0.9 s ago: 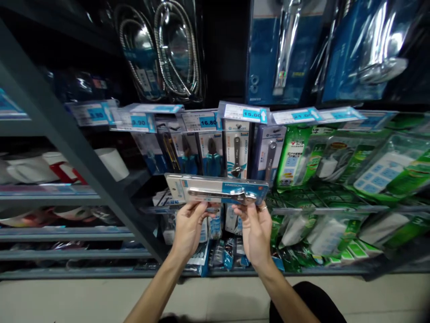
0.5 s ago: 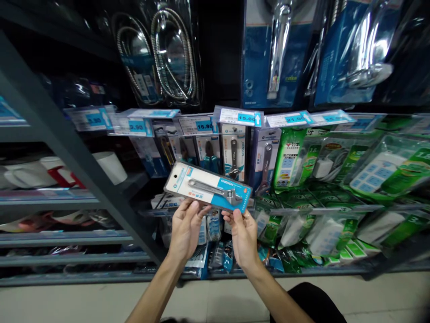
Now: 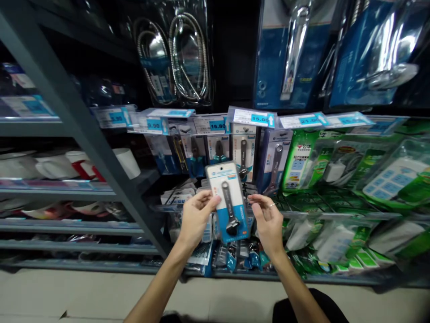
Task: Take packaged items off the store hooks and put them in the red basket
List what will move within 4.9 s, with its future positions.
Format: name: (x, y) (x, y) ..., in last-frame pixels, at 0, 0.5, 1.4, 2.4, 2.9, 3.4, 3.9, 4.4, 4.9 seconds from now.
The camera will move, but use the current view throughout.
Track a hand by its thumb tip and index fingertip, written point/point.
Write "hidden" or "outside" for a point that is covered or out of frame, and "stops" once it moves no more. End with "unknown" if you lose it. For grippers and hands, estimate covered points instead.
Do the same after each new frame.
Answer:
adjustable wrench in blue and white package: (227, 201) (251, 178) (246, 164) (245, 156) (248, 157) stops
left hand: (221, 196)/(219, 194) (240, 195)/(237, 191) (237, 185)/(235, 178) (239, 185)/(238, 167) (235, 171)/(236, 168) (248, 115)/(237, 136) (241, 116)/(241, 138) (245, 114)/(234, 136) (243, 173)/(237, 169)
right hand: (254, 203)/(254, 196) (264, 184)/(265, 182) (260, 165)/(260, 164) (246, 189)/(244, 175) (262, 175)/(258, 171) (276, 125)/(270, 141) (271, 127)/(265, 142) (271, 128)/(268, 141) (251, 179)/(254, 169)

